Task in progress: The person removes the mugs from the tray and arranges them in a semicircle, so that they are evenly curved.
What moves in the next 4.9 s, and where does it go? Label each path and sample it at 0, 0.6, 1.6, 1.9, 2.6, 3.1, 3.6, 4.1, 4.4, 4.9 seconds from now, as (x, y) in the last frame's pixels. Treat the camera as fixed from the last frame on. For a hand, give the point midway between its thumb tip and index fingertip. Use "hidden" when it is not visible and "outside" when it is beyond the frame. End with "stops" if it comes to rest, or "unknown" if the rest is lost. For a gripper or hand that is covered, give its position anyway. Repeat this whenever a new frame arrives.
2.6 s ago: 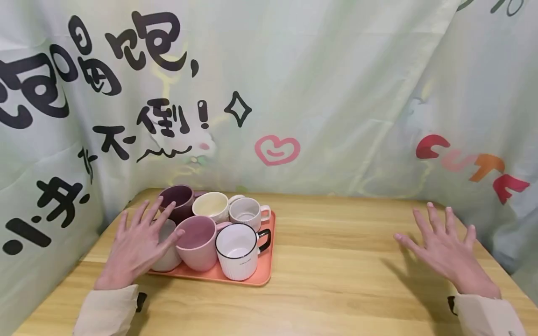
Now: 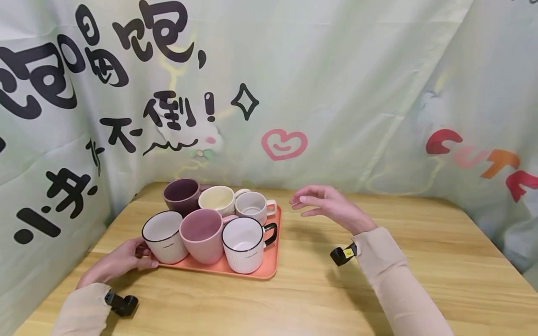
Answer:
white ribbed mug with black rim and handle: (245, 245) (245, 245) (245, 245) (245, 245) (244, 245) (250, 237) (263, 233) (277, 234) (284, 236) (296, 242)
right hand: (300, 200) (285, 208) (271, 219) (269, 223) (266, 233) (273, 226) (288, 223) (302, 224) (308, 226) (322, 231)

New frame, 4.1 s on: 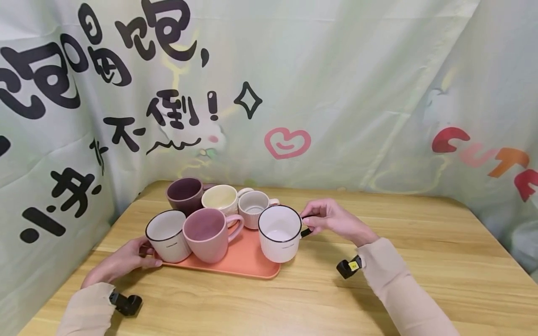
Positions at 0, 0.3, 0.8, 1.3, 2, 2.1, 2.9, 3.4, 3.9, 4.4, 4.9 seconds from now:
white ribbed mug with black rim and handle: (280, 233) (287, 235) (300, 241) (311, 245) (319, 241) (319, 242) (321, 243) (326, 242) stops
right hand: (306, 224) (312, 225) (325, 231) (336, 233) (342, 231) (341, 231) (342, 229) (350, 233) (346, 214) (333, 198) (317, 192)

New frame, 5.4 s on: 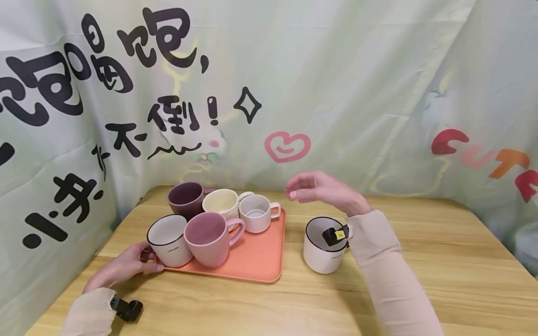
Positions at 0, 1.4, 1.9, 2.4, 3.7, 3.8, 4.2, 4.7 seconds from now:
pink mug: (208, 239) (208, 239) (208, 239) (208, 239) (220, 219) (224, 216) (241, 204) (260, 198)
right hand: (293, 194) (250, 213) (244, 215) (235, 223) (246, 212) (249, 208) (266, 198) (287, 191)

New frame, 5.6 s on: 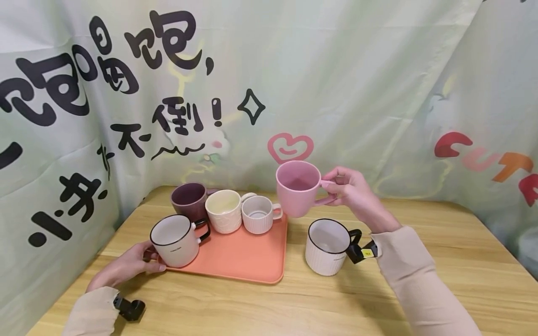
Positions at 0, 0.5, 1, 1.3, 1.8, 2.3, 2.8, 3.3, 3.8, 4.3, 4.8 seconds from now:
pink mug: (298, 189) (313, 186) (324, 189) (330, 192) (337, 197) (344, 204) (345, 212) stops
right hand: (325, 185) (340, 185) (351, 189) (358, 191) (365, 198) (371, 206) (372, 216) stops

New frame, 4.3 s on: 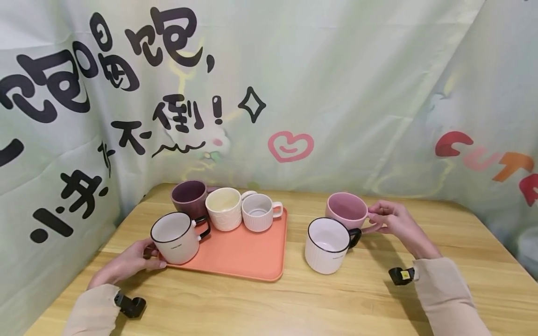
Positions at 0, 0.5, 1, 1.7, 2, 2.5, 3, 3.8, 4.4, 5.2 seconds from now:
right hand: (372, 217) (372, 216) (372, 213) (368, 188) (355, 176) (331, 168) (310, 167) (277, 173) (259, 184) (236, 197)

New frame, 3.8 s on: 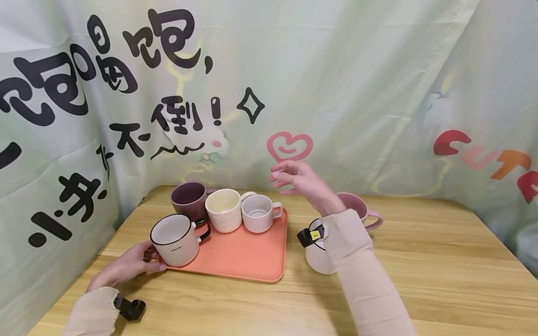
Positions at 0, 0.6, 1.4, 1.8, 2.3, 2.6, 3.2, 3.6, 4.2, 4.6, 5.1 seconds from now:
right hand: (276, 174) (258, 184) (236, 198) (222, 208) (216, 214) (212, 218) (206, 230) (194, 243) (198, 236) (202, 234) (203, 235)

